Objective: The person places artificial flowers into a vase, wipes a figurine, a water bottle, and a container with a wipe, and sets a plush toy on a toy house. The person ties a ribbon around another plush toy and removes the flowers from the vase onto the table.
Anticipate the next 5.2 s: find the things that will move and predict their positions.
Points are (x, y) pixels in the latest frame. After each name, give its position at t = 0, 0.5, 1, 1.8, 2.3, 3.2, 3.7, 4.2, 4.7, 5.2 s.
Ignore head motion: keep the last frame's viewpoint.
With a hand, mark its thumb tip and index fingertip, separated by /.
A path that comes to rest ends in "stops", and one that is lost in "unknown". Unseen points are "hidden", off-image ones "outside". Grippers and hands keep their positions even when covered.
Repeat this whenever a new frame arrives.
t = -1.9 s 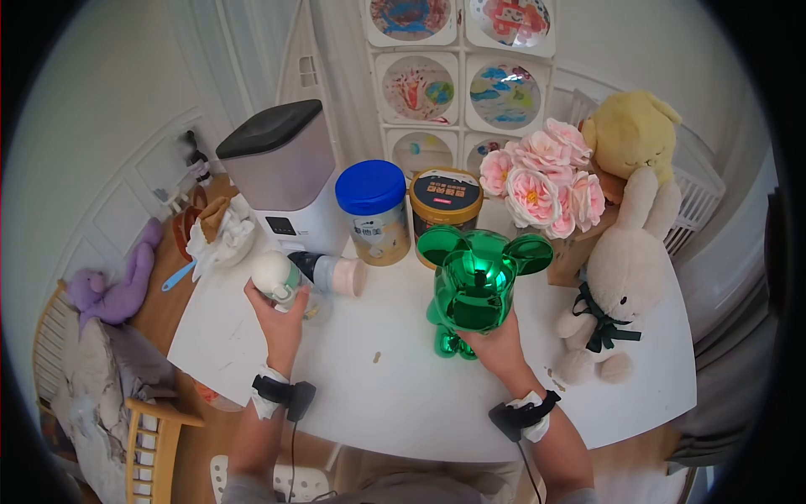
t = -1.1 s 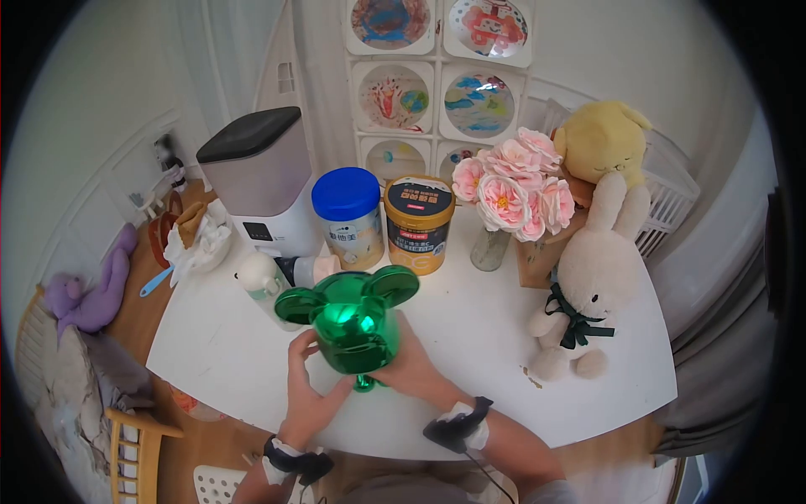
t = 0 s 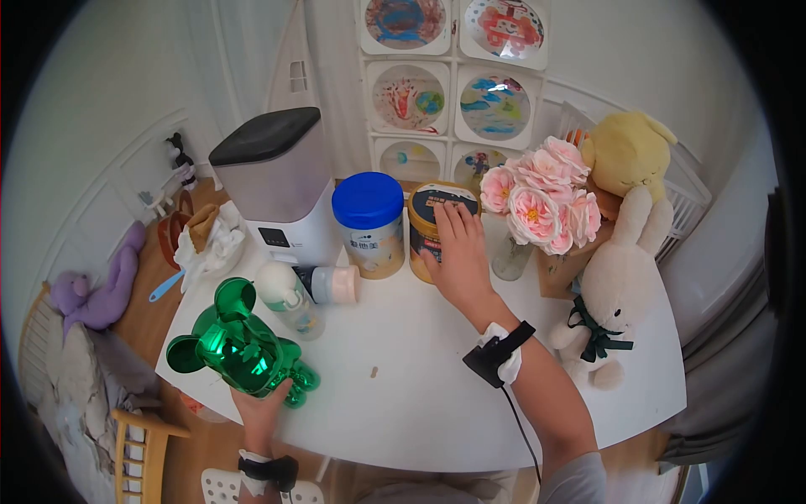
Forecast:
gold can with dark lid: (441, 229) (431, 261) (363, 318) (402, 291) stops
container with blue lid: (371, 224) (371, 224) (371, 224) (371, 217) (439, 226) stops
bunch of pink artificial roses: (542, 197) (542, 197) (542, 197) (542, 197) (542, 197) (542, 197) (539, 197) (540, 253) (537, 317) (553, 361)
yellow plush dog: (628, 155) (628, 155) (628, 155) (628, 155) (628, 155) (628, 155) (628, 155) (628, 155) (628, 155) (525, 209)
left hand: (287, 382)/(249, 355) (289, 381)/(247, 357) (287, 380)/(245, 355) (286, 382)/(241, 356) (288, 379)/(245, 357) (287, 374)/(231, 356) (288, 372)/(229, 356) (288, 375)/(225, 355) (364, 407)/(352, 376) (526, 253)/(527, 200)
right hand: (432, 248)/(441, 208) (432, 283)/(431, 251) (396, 353)/(369, 320) (359, 231)/(387, 178) (422, 231)/(461, 190) (434, 317)/(439, 279) (504, 228)/(520, 211) unknown

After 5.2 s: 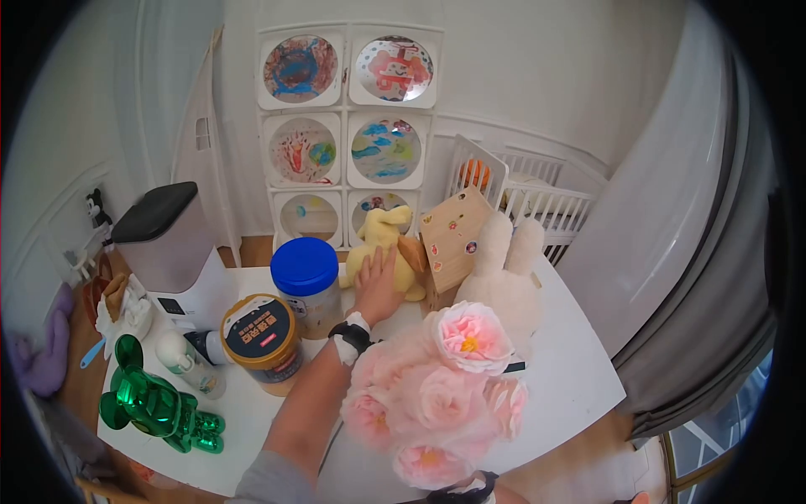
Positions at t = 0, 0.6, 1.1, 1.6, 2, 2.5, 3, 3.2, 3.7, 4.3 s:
bunch of pink artificial roses: (436, 394) (432, 391) (429, 370) (355, 325) (381, 334) (381, 334) (365, 338) (349, 364) (285, 422) (285, 433)
yellow plush dog: (385, 256) (390, 263) (314, 282) (195, 460) (509, 490) (563, 391) stops
left hand: (398, 296)/(392, 246) (389, 280)/(388, 274) (259, 258)/(250, 253) (169, 450)/(142, 406) outside (370, 427)/(350, 396) (367, 380)/(350, 355) (356, 382)/(338, 358) (297, 397)/(276, 374) (306, 399)/(287, 377)
right hand: (421, 303)/(431, 277) (392, 307)/(402, 278) (329, 360)/(336, 329) (351, 382)/(371, 347) (562, 498)/(556, 422) (587, 390)/(577, 385) (619, 382)/(618, 377) (596, 400)/(597, 389) (367, 479)/(357, 455) (318, 458)/(318, 423)

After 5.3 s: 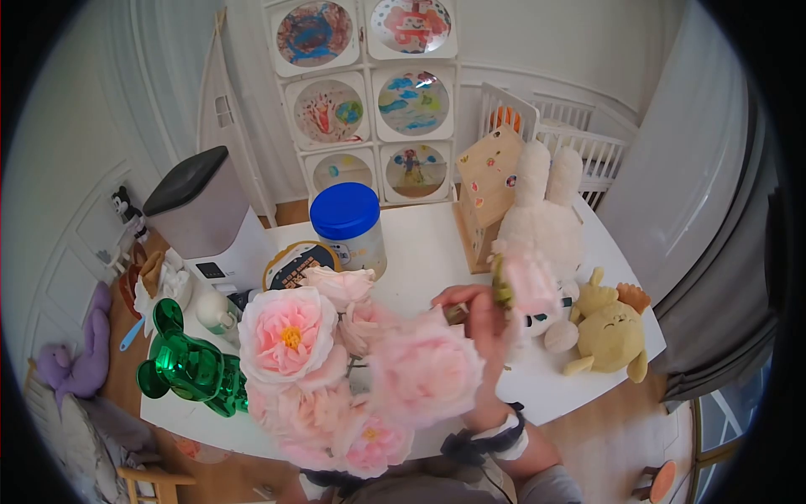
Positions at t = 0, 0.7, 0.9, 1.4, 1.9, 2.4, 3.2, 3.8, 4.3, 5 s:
bunch of pink artificial roses: (321, 374) (312, 375) (312, 373) (313, 375) (305, 391) (298, 390) (298, 389) (311, 383) (309, 386) hidden
pink artificial rose stem: (426, 368) (446, 396) (446, 396) (446, 378) (446, 308) stops
pink artificial rose stem: (526, 287) (439, 271) (354, 329) stops
pink artificial rose sprig with two blooms: (353, 306) (350, 321) (355, 321) (357, 321) (370, 345) (367, 335) (376, 302) (423, 294) (396, 310) (396, 310)
pink artificial rose stem: hidden hidden hidden hidden hidden hidden hidden hidden (365, 477) (379, 431)
left hand: (351, 357)/(333, 336) (363, 370)/(348, 351) (361, 370)/(347, 351) (353, 374)/(339, 357) (321, 372)/(308, 353) (321, 373)/(310, 355) (311, 379)/(302, 363) (314, 382)/(307, 366) (299, 390)/(292, 375) unknown
right hand: (482, 296)/(453, 303) (435, 307)/(429, 304) (452, 341)/(450, 324) (468, 392)/(460, 382) (368, 405)/(357, 375) (340, 397)/(333, 373) (348, 360)/(340, 349) (438, 324)/(433, 331) (425, 353)/(430, 312) (344, 447)/(331, 398)

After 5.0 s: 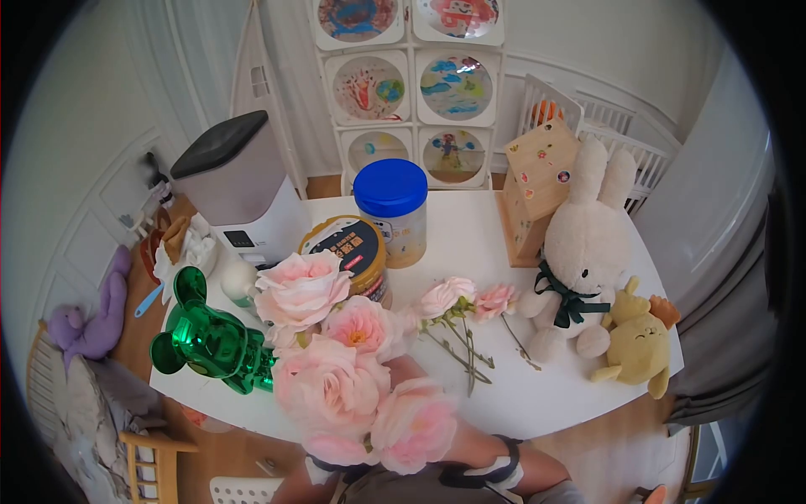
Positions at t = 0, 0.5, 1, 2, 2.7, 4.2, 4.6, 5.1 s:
bunch of pink artificial roses: hidden hidden (328, 354) (310, 344) (257, 283) (449, 296) (437, 305) (440, 303)
pink artificial rose stem: (414, 426) (422, 420) (600, 338) (489, 276) hidden hidden hidden hidden
right hand: (375, 441)/(367, 388) (385, 421)/(372, 396) (520, 329)/(485, 320) (361, 391)/(353, 349) (418, 362)/(423, 297) (471, 366)/(475, 338) (483, 353)/(493, 319) (468, 377)/(459, 355)

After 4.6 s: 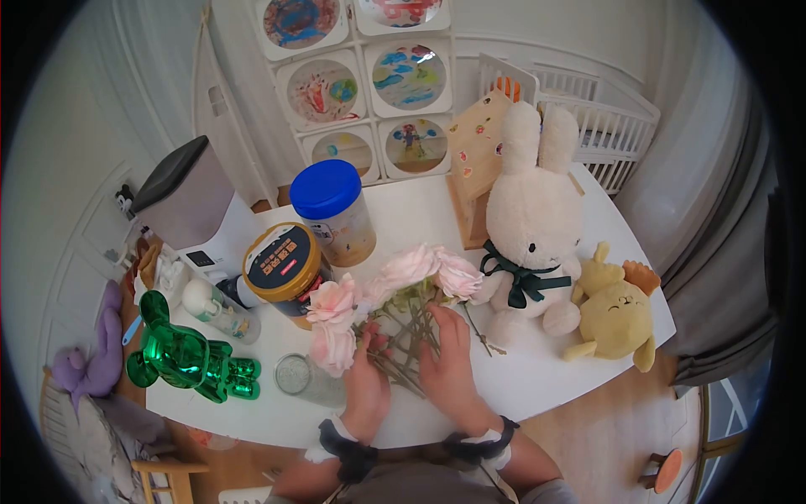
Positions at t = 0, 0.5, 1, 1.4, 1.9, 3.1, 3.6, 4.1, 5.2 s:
clear glass vase: (309, 381) (309, 381) (287, 386) (260, 373) (267, 364) stops
bunch of pink artificial roses: (373, 300) (374, 298) (353, 304) (334, 316) stops
white plush rabbit: (533, 227) (533, 227) (533, 227) (533, 227) (533, 227) (592, 256) (407, 349) stops
dark green ribbon: (524, 281) (524, 281) (524, 281) (524, 281) (524, 281) (557, 314) (405, 404) (393, 389) (433, 389)
left hand: (369, 333)/(369, 318) (398, 394)/(392, 364) (306, 388)/(266, 358) (276, 373)/(235, 349) (272, 399)/(222, 386) (412, 378)/(412, 341) (387, 396)/(365, 348) (375, 386)/(385, 369) (380, 382)/(381, 363)
right hand: (428, 344)/(432, 308) (420, 368)/(406, 348) (411, 379)/(400, 364) (374, 392)/(358, 371) (471, 357)/(473, 324) (578, 310)/(608, 273) (433, 391)/(455, 342) (421, 413)/(421, 373) (577, 474)/(597, 456)

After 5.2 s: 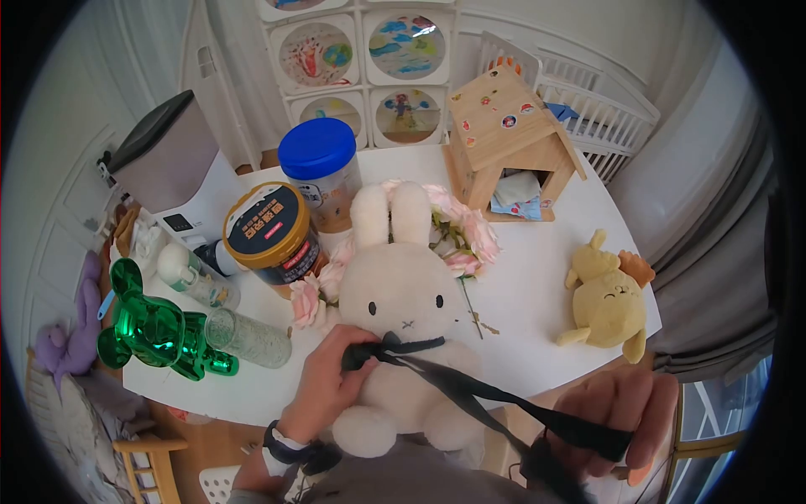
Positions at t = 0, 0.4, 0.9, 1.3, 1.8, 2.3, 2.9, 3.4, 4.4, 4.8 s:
dark green ribbon: (435, 372) (386, 359) (430, 362) (392, 382) (387, 380) (411, 344) (271, 374) (419, 349) (425, 374) (429, 374)
left hand: (372, 361)/(373, 340) (367, 360)/(372, 345) (371, 359)/(368, 339) (358, 370)/(355, 365) (342, 336)/(335, 352) (211, 306)/(230, 329) (189, 342)/(298, 392) (402, 403)/(413, 318) (364, 398)/(355, 377) (367, 383)/(351, 357)
right hand: (607, 467)/(629, 448) (414, 366)/(401, 345) (577, 370)/(567, 359) (441, 366)/(421, 348) (458, 387)/(461, 367) (499, 346)/(494, 286) (449, 409)/(424, 341) (420, 398)/(442, 377) (482, 393)/(482, 376) (485, 400)/(480, 353)

